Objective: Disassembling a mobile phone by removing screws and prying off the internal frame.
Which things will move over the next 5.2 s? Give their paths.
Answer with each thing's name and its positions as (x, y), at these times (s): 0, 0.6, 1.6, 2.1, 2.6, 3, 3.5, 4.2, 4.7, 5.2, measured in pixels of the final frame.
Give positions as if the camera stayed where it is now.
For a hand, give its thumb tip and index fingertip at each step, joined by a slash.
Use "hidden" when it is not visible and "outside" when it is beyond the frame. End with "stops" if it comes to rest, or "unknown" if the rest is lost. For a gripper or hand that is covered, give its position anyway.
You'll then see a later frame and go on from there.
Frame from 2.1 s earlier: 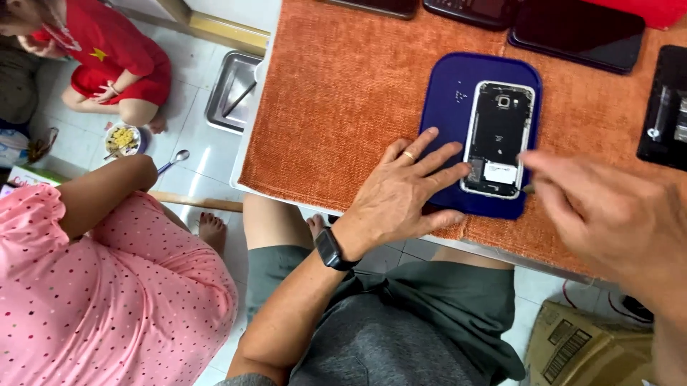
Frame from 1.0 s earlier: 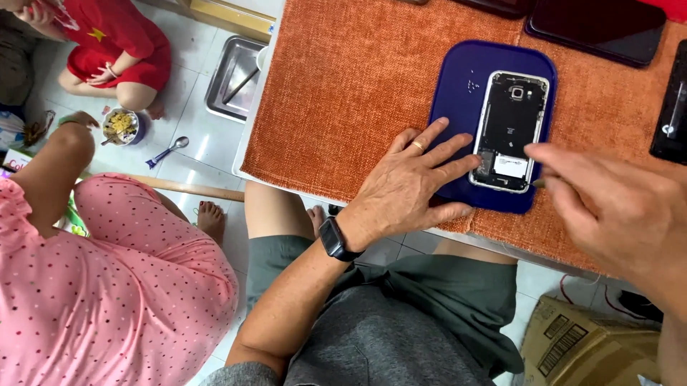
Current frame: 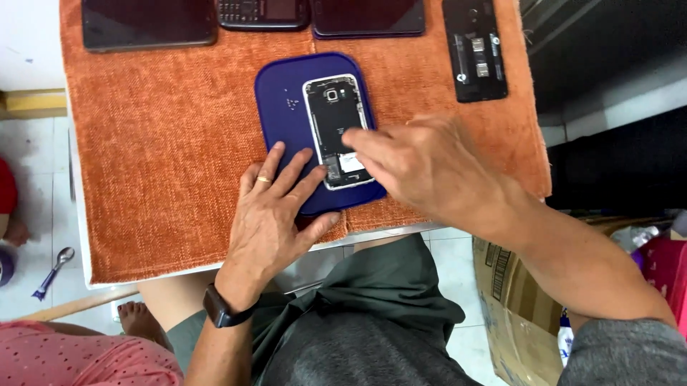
right hand: (359, 150)/(349, 138) (360, 158)/(346, 139) (358, 149)/(346, 133) (379, 164)/(352, 118) (367, 148)/(353, 122) (368, 146)/(353, 128) (365, 146)/(353, 143) (367, 147)/(358, 130) (371, 156)/(350, 136) (373, 147)/(350, 133)

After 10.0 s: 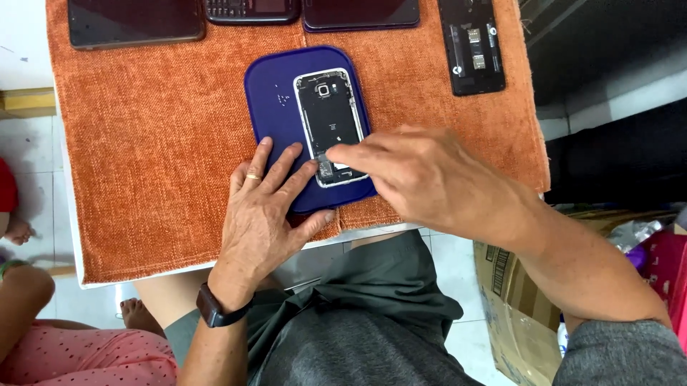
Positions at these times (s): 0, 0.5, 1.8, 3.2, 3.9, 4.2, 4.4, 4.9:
right hand: (366, 163)/(333, 148) (363, 147)/(352, 132) (357, 148)/(344, 134) (362, 152)/(337, 140) (352, 146)/(344, 131) (355, 145)/(347, 135) (365, 153)/(327, 141) (353, 147)/(345, 131)

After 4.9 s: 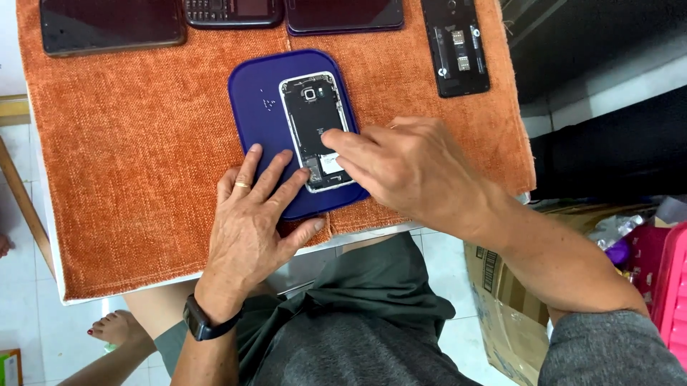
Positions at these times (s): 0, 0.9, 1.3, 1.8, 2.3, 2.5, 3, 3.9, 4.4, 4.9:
gold precision screwdriver: hidden (337, 75) (308, 50) (304, 58) (317, 60) (348, 103) (364, 167) stops
right hand: (340, 152)/(331, 136) (312, 61)/(307, 2) (300, 28)/(306, 3) (293, 48)/(296, 8) (302, 39)/(308, 2) (345, 74)/(352, 36) (365, 153)/(377, 123) (358, 154)/(374, 124) stops

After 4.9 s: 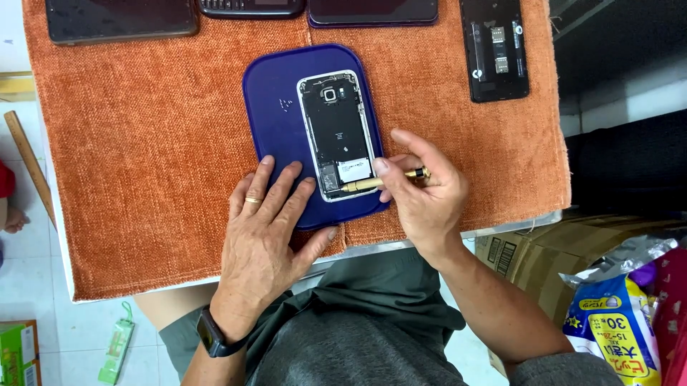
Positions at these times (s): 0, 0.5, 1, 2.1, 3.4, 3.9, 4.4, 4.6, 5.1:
left hand: (336, 230)/(312, 183) (334, 229)/(313, 184) (338, 232)/(324, 192) (334, 228)/(317, 185) (292, 223)/(287, 221) (286, 248)/(287, 232) (313, 237)/(303, 205) stops
right hand: (380, 164)/(395, 135) (380, 164)/(396, 136) (378, 164)/(394, 134) (375, 177)/(399, 146) (315, 184)/(303, 163) (309, 178)/(276, 178) (299, 193)/(281, 178) (301, 193)/(263, 179) (284, 189)/(265, 172)

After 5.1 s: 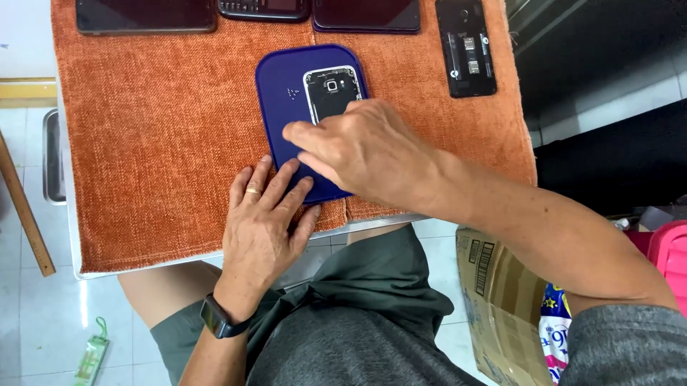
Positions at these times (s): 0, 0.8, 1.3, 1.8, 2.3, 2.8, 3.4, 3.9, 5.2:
right hand: (301, 152)/(286, 134) (317, 152)/(285, 140) (315, 156)/(300, 113) (314, 145)/(304, 143) (309, 157)/(285, 144) (314, 157)/(304, 145) (320, 162)/(299, 147) (323, 166)/(293, 152) (308, 157)/(278, 148)

